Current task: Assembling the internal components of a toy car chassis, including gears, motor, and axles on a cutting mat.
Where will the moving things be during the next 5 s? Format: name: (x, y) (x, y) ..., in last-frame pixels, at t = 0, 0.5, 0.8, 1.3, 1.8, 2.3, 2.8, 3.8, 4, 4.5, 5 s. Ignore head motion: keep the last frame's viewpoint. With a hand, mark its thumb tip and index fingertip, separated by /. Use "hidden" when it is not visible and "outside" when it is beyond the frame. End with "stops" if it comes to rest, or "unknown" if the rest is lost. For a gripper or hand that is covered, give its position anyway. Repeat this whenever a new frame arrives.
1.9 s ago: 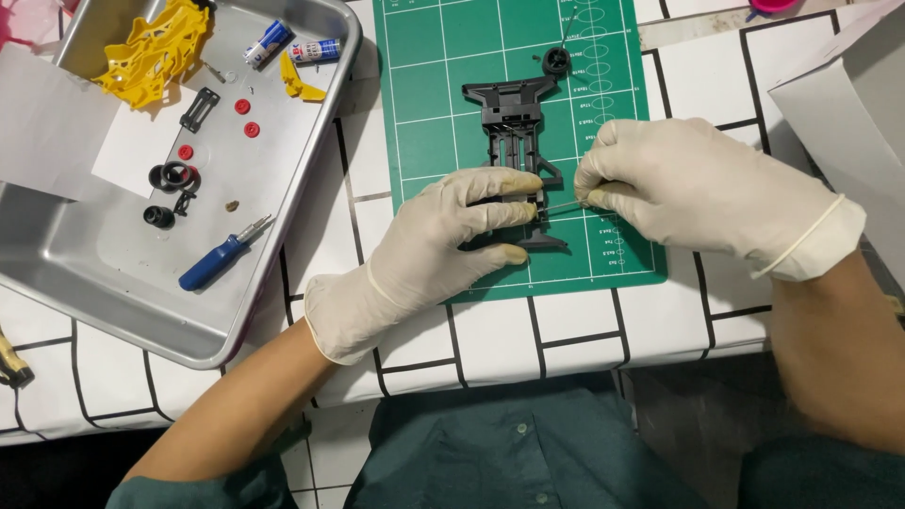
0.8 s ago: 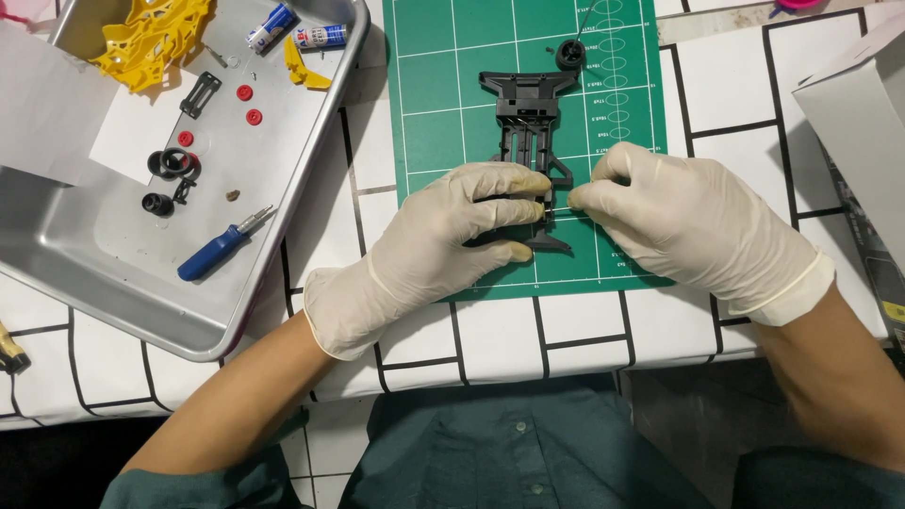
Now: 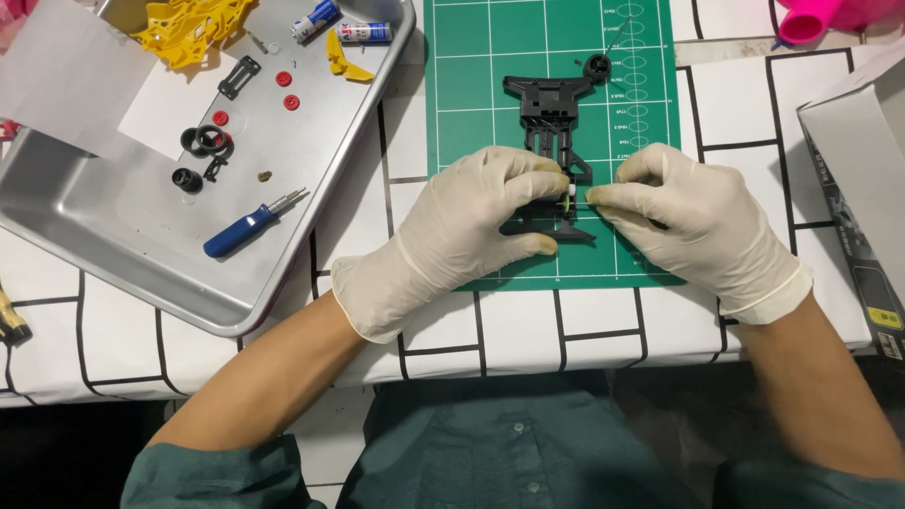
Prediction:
black wheel on metal axle: (588, 205) (627, 198) (628, 204) (624, 209) (623, 211) (610, 214) (600, 214) (593, 217) stops
left hand: (552, 254)/(563, 184) (552, 249)/(570, 193) (552, 248)/(569, 193) (550, 247)/(567, 197) (549, 247)/(565, 197) (548, 248)/(566, 196) (550, 249)/(564, 198) (548, 249)/(564, 200) (548, 250)/(564, 201) (549, 251)/(568, 197) (545, 254)/(572, 203)
right hand: (601, 199)/(594, 193) (624, 219)/(607, 184) (629, 223)/(622, 187) (624, 227)/(619, 194) (626, 229)/(621, 194) (607, 228)/(605, 198) (599, 228)/(595, 200) (587, 224)/(584, 201) (585, 225)/(583, 201) (586, 225)/(585, 202) (588, 228)/(596, 206)

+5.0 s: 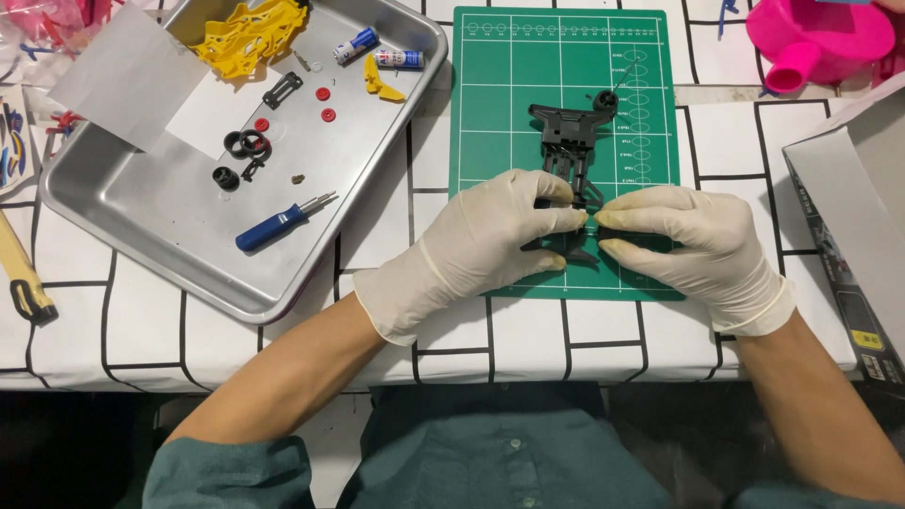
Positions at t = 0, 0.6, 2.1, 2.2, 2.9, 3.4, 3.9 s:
left hand: (556, 265)/(583, 218) (531, 207)/(539, 159) (567, 270)/(578, 224) (567, 270)/(579, 227) (564, 272)/(583, 233) (569, 271)/(580, 230) (568, 270)/(587, 236)

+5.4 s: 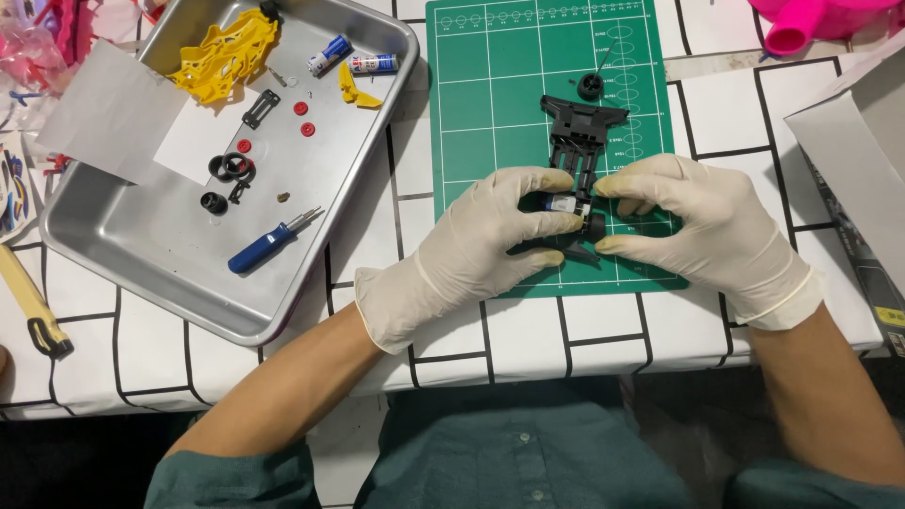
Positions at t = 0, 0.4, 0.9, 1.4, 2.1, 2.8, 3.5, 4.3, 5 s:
left hand: (561, 262)/(581, 222) (564, 267)/(584, 227) (564, 268)/(581, 225) (562, 271)/(582, 230) (563, 273)/(583, 234) (563, 273)/(586, 235) (562, 272)/(586, 231) (557, 273)/(573, 211) (558, 272)/(573, 196)
right hand: (598, 249)/(603, 191) (604, 248)/(603, 190) (601, 240)/(602, 207) (599, 242)/(601, 211) (597, 247)/(600, 214) (599, 244)/(598, 216) (599, 246)/(599, 214) (597, 245)/(599, 213) (599, 251)/(591, 214)

